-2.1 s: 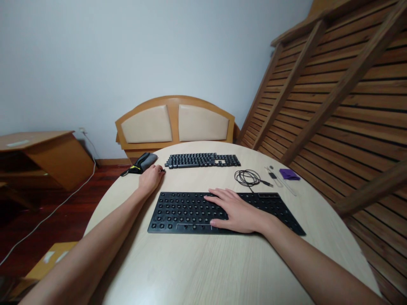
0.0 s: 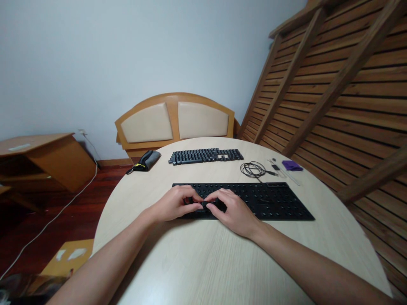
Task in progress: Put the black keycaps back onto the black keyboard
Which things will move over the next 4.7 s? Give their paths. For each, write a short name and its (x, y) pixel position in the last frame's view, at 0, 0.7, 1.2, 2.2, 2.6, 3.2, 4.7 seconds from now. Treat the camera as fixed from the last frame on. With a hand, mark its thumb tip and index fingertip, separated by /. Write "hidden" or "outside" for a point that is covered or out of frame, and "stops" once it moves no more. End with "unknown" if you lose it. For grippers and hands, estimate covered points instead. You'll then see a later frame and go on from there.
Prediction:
small black keycap: (203, 203) (191, 200) (187, 204) (170, 206) (170, 203) (172, 203) (168, 211)
left hand: (202, 207)/(202, 205) (189, 203)/(190, 202) (184, 205)/(185, 199) (176, 196)/(181, 188) (171, 202)/(175, 193) (171, 205)/(170, 205) (168, 218)/(165, 210)
right hand: (208, 206)/(206, 204) (192, 203)/(193, 201) (190, 210)/(190, 207) (171, 214)/(170, 210) (172, 206)/(170, 203) (174, 204)/(170, 200) (172, 212)/(167, 209)

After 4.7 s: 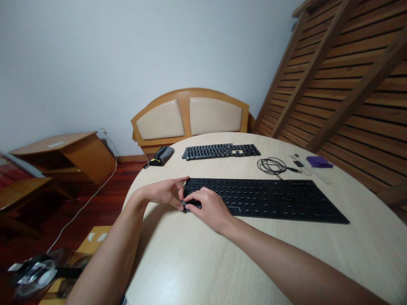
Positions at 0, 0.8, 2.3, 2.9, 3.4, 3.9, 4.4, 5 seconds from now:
left hand: (184, 211)/(181, 204) (184, 211)/(182, 205) (183, 205)/(183, 196) (183, 205)/(184, 196) (183, 205)/(184, 196) (183, 206)/(184, 196) (183, 207)/(184, 198) (185, 170)/(184, 170)
right hand: (187, 205)/(183, 202) (188, 207)/(184, 204) (187, 207)/(187, 209) (186, 206)/(188, 209) (186, 207)/(188, 209) (187, 206)/(188, 210) (188, 208)/(185, 208) (192, 211)/(187, 204)

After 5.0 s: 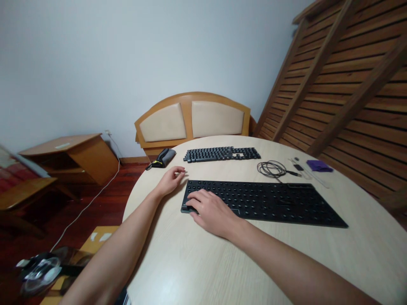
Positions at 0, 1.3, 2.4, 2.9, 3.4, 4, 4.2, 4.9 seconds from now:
small black keycap: (185, 160) (188, 161) (196, 179) (209, 193) (212, 200) (194, 201) (193, 202) (197, 202)
left hand: (186, 173)/(185, 172) (188, 168)/(189, 160) (194, 180)/(198, 179) (209, 198)/(209, 194) (215, 205)/(214, 199) (195, 204)/(194, 197) (194, 205)/(194, 198) (193, 206)/(195, 200)
right hand: (192, 212)/(187, 206) (224, 215)/(222, 188) (226, 213)/(223, 187) (223, 204)/(221, 195) (214, 206)/(214, 203) (197, 206)/(196, 201) (197, 205)/(194, 200) (202, 203)/(195, 201)

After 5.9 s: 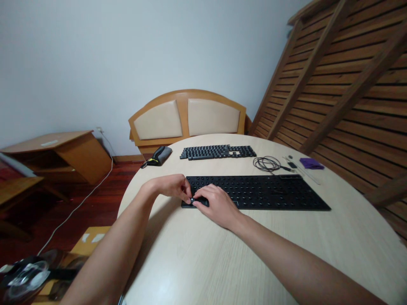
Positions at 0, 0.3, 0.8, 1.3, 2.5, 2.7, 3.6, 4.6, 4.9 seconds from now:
small black keycap: (190, 158) (190, 158) (190, 158) (190, 158) (190, 158) (190, 158) (190, 158) (202, 177) (208, 187)
left hand: (190, 204)/(190, 203) (188, 203)/(188, 202) (192, 204)/(189, 203) (192, 204)/(189, 202) (192, 205)/(188, 202) (193, 204)/(189, 202) (188, 163)/(191, 156) (199, 179)/(200, 177) (207, 190)/(206, 187)
right hand: (194, 203)/(194, 201) (194, 202)/(194, 200) (195, 203)/(195, 201) (194, 202)/(195, 201) (194, 204)/(195, 201) (195, 204)/(195, 201) (200, 206)/(197, 194) (207, 197)/(205, 187) (214, 192)/(212, 183)

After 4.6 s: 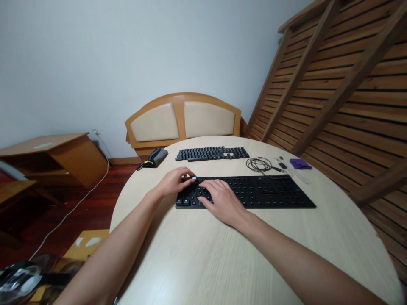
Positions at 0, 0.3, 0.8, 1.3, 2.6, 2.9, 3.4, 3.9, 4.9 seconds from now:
small black keycap: (195, 178) (201, 187) (203, 191) (202, 190) (199, 194) (195, 198) (193, 201) stops
left hand: (193, 180)/(194, 178) (200, 190)/(200, 188) (203, 195)/(201, 191) (201, 193)/(200, 190) (195, 185)/(199, 179) (196, 190)/(200, 180) (196, 190)/(200, 180) (195, 192)/(198, 178) (191, 202)/(197, 178)
right hand: (200, 198)/(198, 188) (207, 192)/(205, 184) (206, 193)/(205, 191) (206, 192)/(205, 191) (201, 197)/(200, 195) (197, 201)/(197, 198) (195, 203)/(195, 201) stops

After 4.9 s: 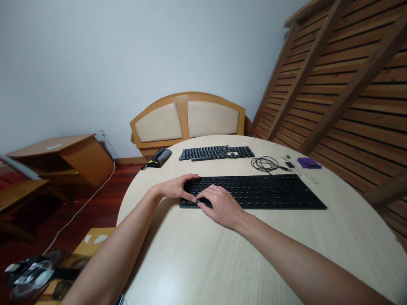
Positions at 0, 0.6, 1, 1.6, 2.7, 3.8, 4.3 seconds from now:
long black spacebar keycap: (202, 159) (202, 159) (202, 159) (202, 159) (201, 160) (204, 166) (221, 178)
left hand: (196, 202)/(201, 178) (195, 202)/(199, 179) (196, 203)/(200, 178) (196, 204)/(200, 178) (196, 205)/(201, 179) (199, 178)/(200, 166) (215, 186)/(216, 184)
right hand: (200, 204)/(198, 201) (199, 203)/(198, 202) (199, 203)/(197, 202) (200, 204)/(198, 203) (203, 166)/(202, 157) (212, 168)/(208, 165) (233, 189)/(228, 183)

